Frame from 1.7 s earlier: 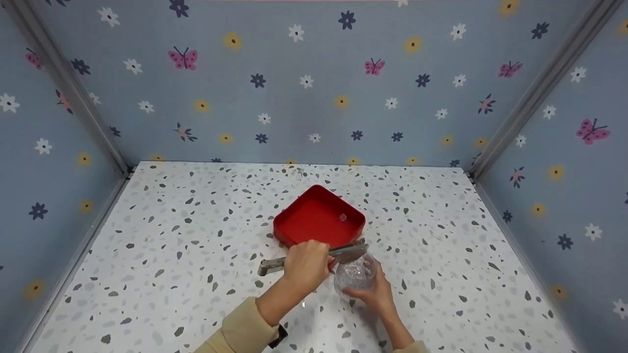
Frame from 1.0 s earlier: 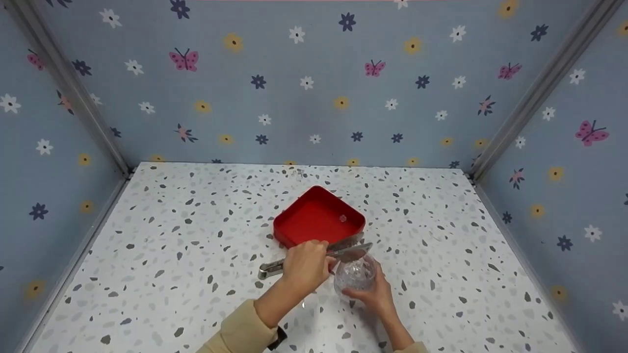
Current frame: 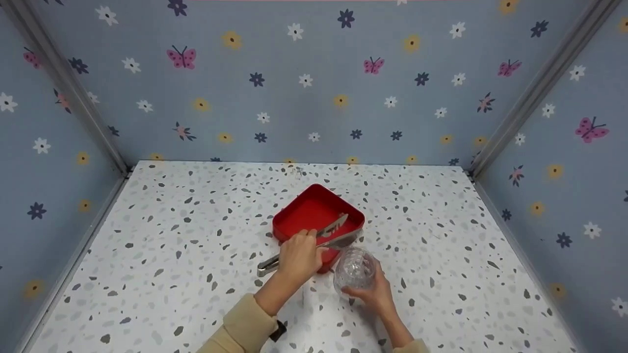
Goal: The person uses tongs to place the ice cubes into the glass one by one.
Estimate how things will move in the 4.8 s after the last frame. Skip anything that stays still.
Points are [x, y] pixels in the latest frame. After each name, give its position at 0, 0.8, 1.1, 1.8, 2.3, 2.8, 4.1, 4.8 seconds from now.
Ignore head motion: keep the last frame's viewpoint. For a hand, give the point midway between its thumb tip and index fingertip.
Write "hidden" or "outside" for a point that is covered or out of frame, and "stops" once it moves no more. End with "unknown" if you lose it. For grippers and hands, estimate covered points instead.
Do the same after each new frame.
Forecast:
metal tongs: [308, 248] [309, 241] [311, 237] [314, 232] [316, 232] [317, 232] [316, 230] [312, 227]
left hand: [313, 240] [313, 232] [314, 228] [318, 226] [321, 223] [320, 220] [320, 218] [315, 217]

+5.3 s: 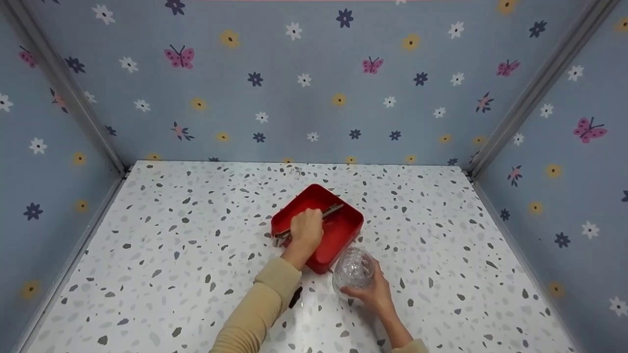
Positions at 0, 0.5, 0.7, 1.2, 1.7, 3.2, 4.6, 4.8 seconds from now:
metal tongs: [309, 224] [310, 227] [309, 230] [309, 242] [311, 256] [306, 267] [260, 249] [250, 246]
clear ice cube: [341, 206] [346, 207] [348, 210] [353, 221] [358, 240] hidden hidden hidden
left hand: [310, 218] [310, 222] [311, 225] [314, 234] [315, 249] [314, 256] [265, 232] [255, 230]

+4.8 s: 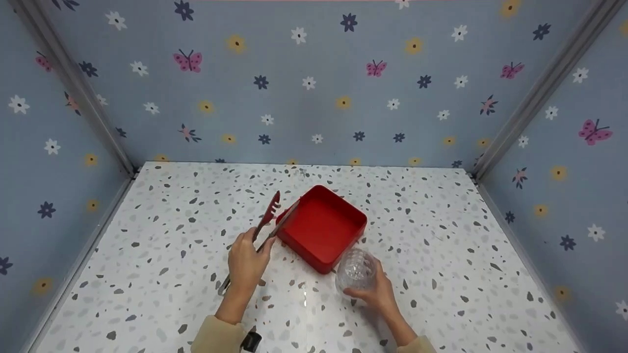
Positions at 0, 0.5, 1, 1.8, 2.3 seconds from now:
metal tongs: [255, 245] [242, 248] [235, 253] stops
left hand: [260, 229] [245, 232] [236, 237] [235, 246] [237, 246]

